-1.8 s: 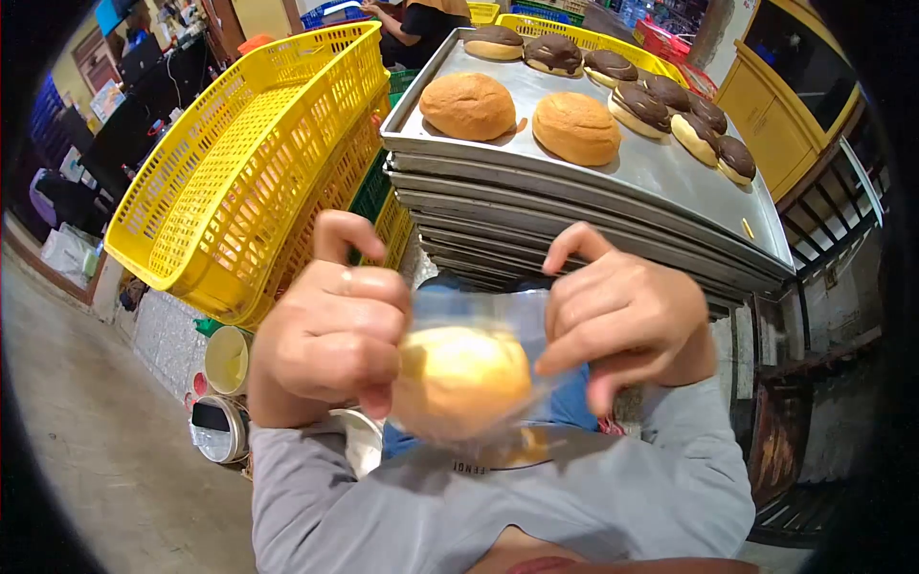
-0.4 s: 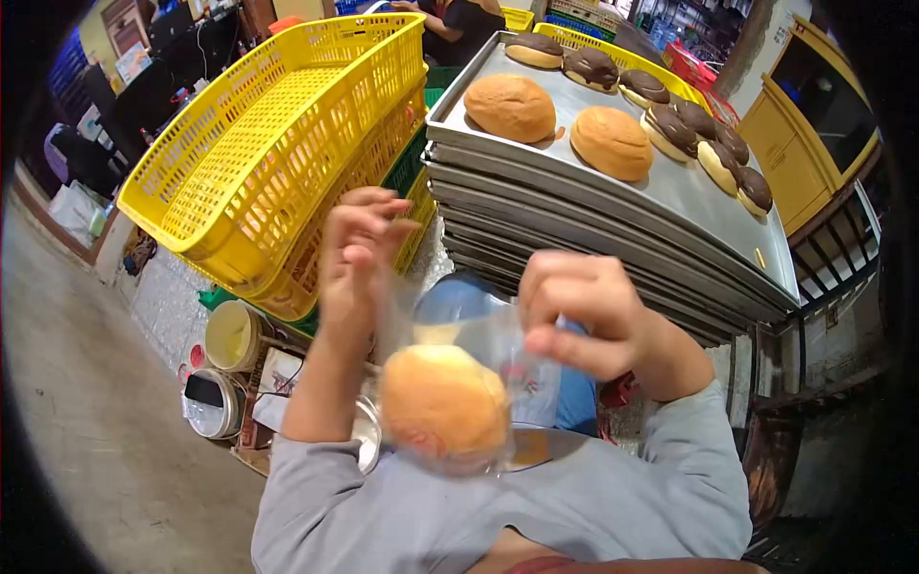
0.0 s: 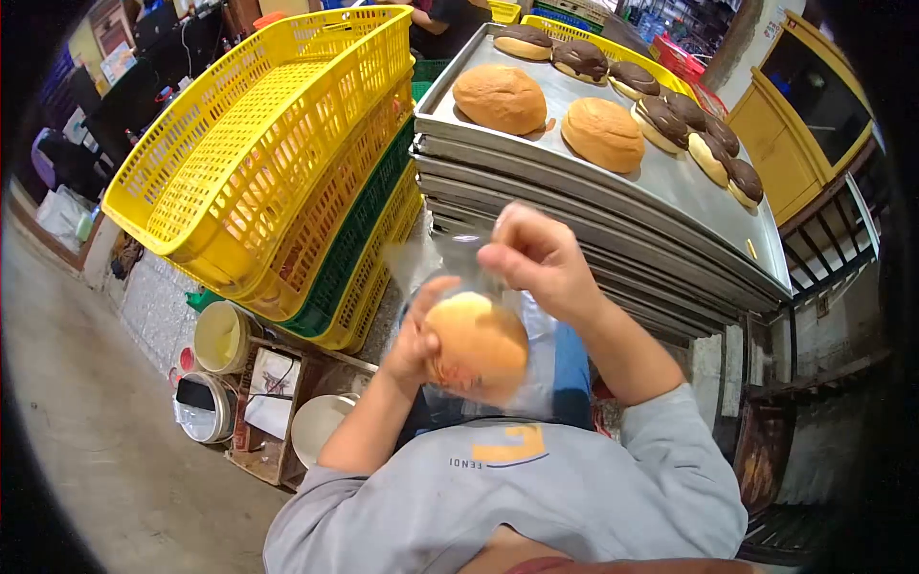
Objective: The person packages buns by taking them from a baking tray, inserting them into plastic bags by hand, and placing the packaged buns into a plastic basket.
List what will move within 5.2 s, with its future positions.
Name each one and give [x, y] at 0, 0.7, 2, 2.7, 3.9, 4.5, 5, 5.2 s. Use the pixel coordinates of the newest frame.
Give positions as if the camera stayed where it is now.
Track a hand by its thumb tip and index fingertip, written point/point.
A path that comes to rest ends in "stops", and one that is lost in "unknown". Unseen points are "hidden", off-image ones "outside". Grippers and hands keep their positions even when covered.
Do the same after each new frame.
bun in clear plastic bag: [474, 347] [443, 352] [458, 360] [460, 295] [461, 315] [458, 316] [461, 312] [457, 326]
left hand: [437, 344]/[460, 277] [384, 287]/[418, 301] [432, 314]/[449, 317] [443, 323]/[457, 306] [454, 324]/[459, 331] [448, 323]/[453, 334] [453, 332]/[458, 341] [440, 337]/[443, 345]
right hand: [481, 262]/[502, 263] [489, 299]/[465, 288] [469, 295]/[467, 268] [467, 326]/[466, 312] [627, 380]/[630, 381] [607, 404]/[608, 411] [484, 398]/[493, 367] [489, 302]/[516, 292]

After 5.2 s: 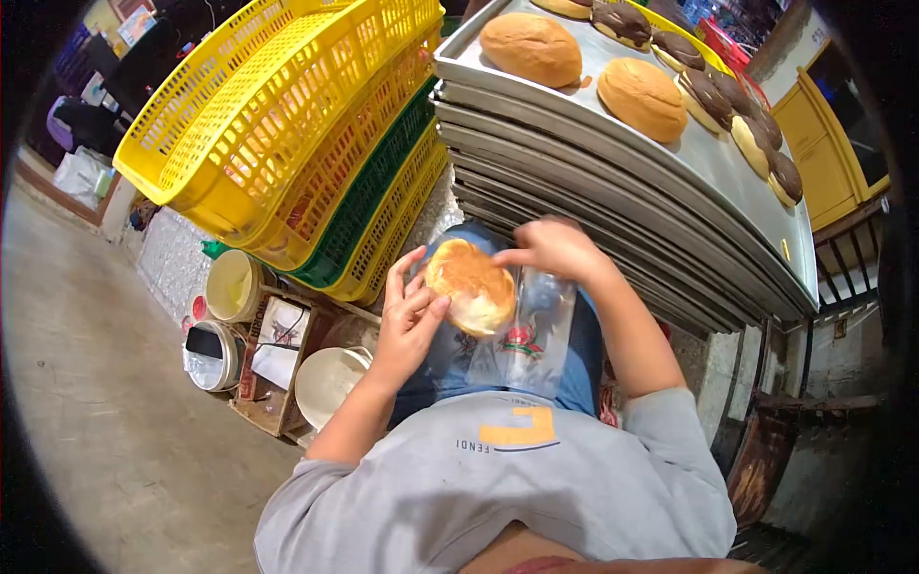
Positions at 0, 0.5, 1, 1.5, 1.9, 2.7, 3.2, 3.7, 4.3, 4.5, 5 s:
bun in clear plastic bag: [470, 287] [455, 254] outside [373, 7] [379, 8] hidden hidden hidden hidden hidden hidden
round golden bun: [530, 50] [530, 50] [530, 50] [530, 50] [530, 50] [530, 50] [530, 50] [530, 50] [530, 50] [533, 51] outside
clear printed plastic bag: hidden hidden hidden hidden hidden [483, 279] [503, 317] [519, 317] [488, 308] [482, 306] [474, 307]
yellow plastic basket: [266, 98] [266, 98] [245, 99] [241, 110] [240, 117] [267, 98] [274, 84] stops
left hand: [447, 298]/[450, 307] [355, 269]/[337, 209] [164, 187]/[175, 196] [172, 205]/[180, 200] [173, 211]/[178, 202] [158, 192]/[174, 190] [492, 287]/[487, 247] [512, 286]/[502, 286] [455, 257]/[446, 259] [459, 259]/[451, 260] [449, 261]/[442, 257]
right hand: [505, 264]/[536, 257] [463, 299]/[475, 204] outside outside [358, 21]/[369, 12] [504, 273]/[497, 221] [506, 278]/[501, 267] [539, 288]/[540, 284] outside [514, 5]/[535, 32] outside

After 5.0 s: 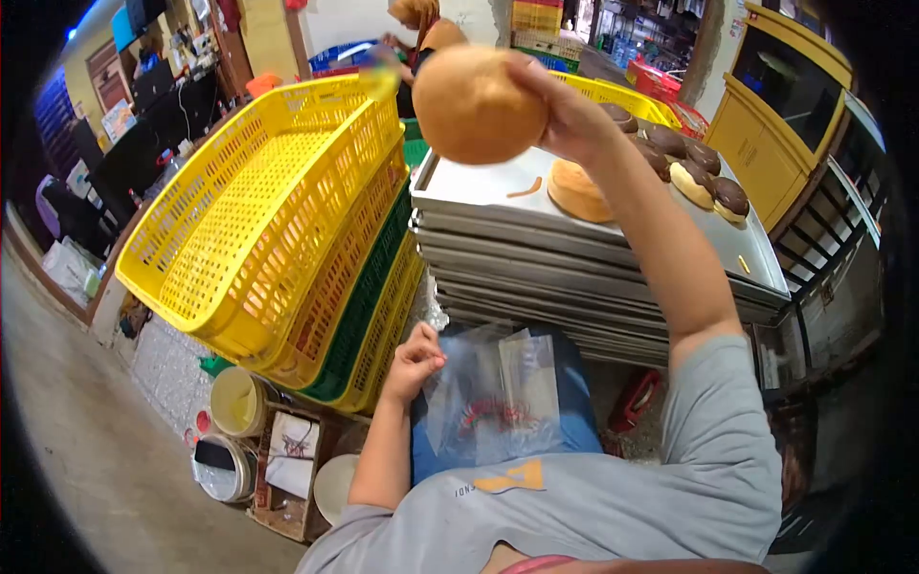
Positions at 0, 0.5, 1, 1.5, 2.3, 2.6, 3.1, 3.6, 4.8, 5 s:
round golden bun: [478, 105] [417, 316] [447, 338] [488, 379] [467, 410] [442, 436] [463, 386] [449, 396] [453, 419] [452, 421]
clear printed plastic bag: [475, 399] [460, 407] [451, 414] [467, 418] [465, 411] [451, 421] [464, 379] [448, 396] [450, 415] [449, 414]
left hand: [447, 365]/[440, 362] [412, 379]/[409, 378] [424, 376]/[422, 371] [447, 409]/[448, 398] [465, 381]/[468, 371] [469, 367]/[481, 358] [443, 400]/[440, 329] [417, 378]/[412, 349] [424, 380]/[417, 381] [439, 400]/[441, 390]
right hand: [512, 65]/[488, 64] [448, 326]/[420, 270] [459, 327]/[434, 281] [492, 396]/[458, 380] [485, 391]/[480, 383] [491, 436]/[431, 429] [488, 355]/[450, 339] [469, 380]/[440, 355] [451, 392]/[420, 361] [444, 360]/[437, 317]

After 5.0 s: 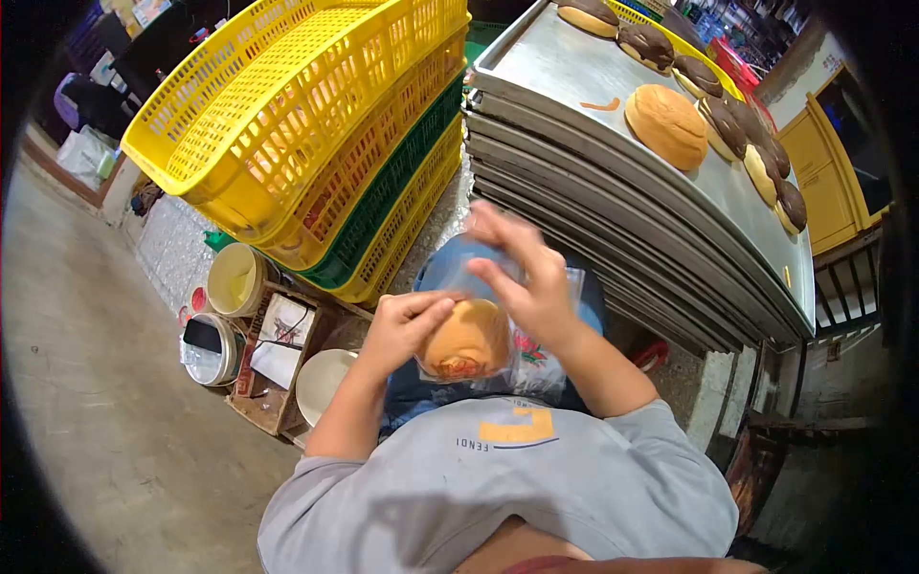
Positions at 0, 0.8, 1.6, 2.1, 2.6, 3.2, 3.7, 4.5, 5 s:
round golden bun: [464, 340] [475, 276] [473, 296] [477, 290] [478, 297] [478, 300] [493, 279] [212, 153] [214, 160]
clear printed plastic bag: [464, 331] [475, 283] [472, 300] [476, 294] [477, 302] [479, 303] [493, 279] [212, 153] [214, 160]
left hand: [454, 312]/[459, 300] [463, 314]/[467, 298] [460, 297]/[463, 311] [476, 285]/[477, 306] [473, 297]/[475, 309] [464, 298]/[468, 305] [462, 308]/[440, 233] [187, 115]/[183, 102] [212, 133]/[226, 131]
right hand: [474, 266]/[479, 212] [493, 326]/[491, 309] [639, 370]/[647, 367] [609, 384]/[613, 386] [614, 324]/[614, 326] [514, 313]/[519, 274] [521, 321]/[531, 255] [556, 304]/[554, 276] [545, 286]/[554, 257]

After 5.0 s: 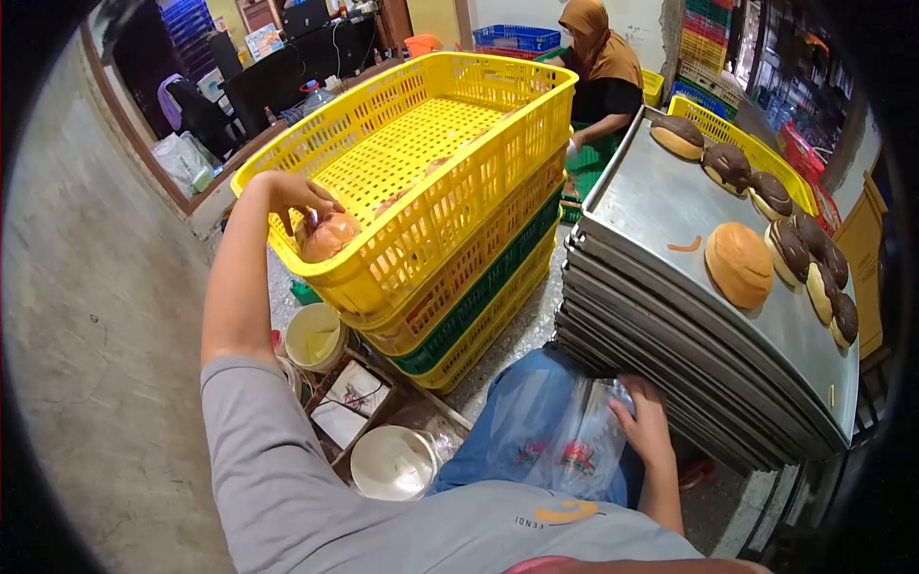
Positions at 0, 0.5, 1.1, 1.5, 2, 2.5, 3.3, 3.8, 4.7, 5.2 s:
round golden bun: [738, 264] [738, 264] [738, 264] [738, 264] [738, 264] [770, 224] [563, 364] [558, 344] [579, 440] [561, 470]
clear printed plastic bag: [586, 442] [595, 434] [595, 451] [587, 472] [567, 447] [560, 447] [539, 441] [547, 438] [552, 464] [557, 480]
left hand: [330, 211]/[341, 210] [506, 367]/[508, 333] [588, 413]/[600, 407] [574, 468]/[563, 450] [560, 403]/[551, 398] [555, 403]/[546, 398] [525, 398]/[524, 392] [528, 406]/[527, 400] [549, 451]/[553, 440] [579, 470]/[585, 451]
right hand: [611, 409]/[623, 383] [618, 399]/[618, 391] [613, 426]/[622, 423] [621, 475]/[621, 468] [755, 206]/[741, 215] [800, 199]/[781, 173] [582, 385]/[573, 314] [590, 347]/[578, 294] [599, 466]/[566, 415] [590, 464]/[577, 447]

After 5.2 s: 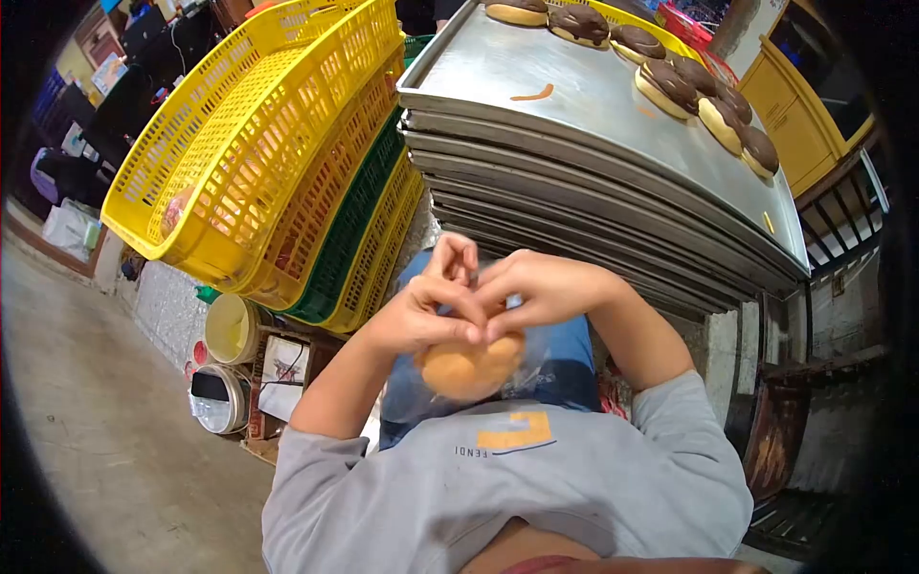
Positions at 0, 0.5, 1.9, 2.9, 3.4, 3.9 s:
round golden bun: [470, 360] [443, 359] [409, 341] [407, 358] [423, 317] [420, 309]
clear printed plastic bag: [462, 370] [443, 352] [404, 337] [403, 358] [421, 317] [421, 314]
left hand: [476, 351]/[477, 328] [452, 254]/[458, 233] [337, 301]/[371, 304] [384, 317]/[398, 310] [411, 318]/[412, 290] [401, 338]/[408, 339]
right hand: [490, 342]/[469, 327] [453, 329]/[441, 330] [487, 225]/[481, 209] [398, 341]/[379, 300] [419, 300]/[412, 286] [522, 310]/[517, 302]

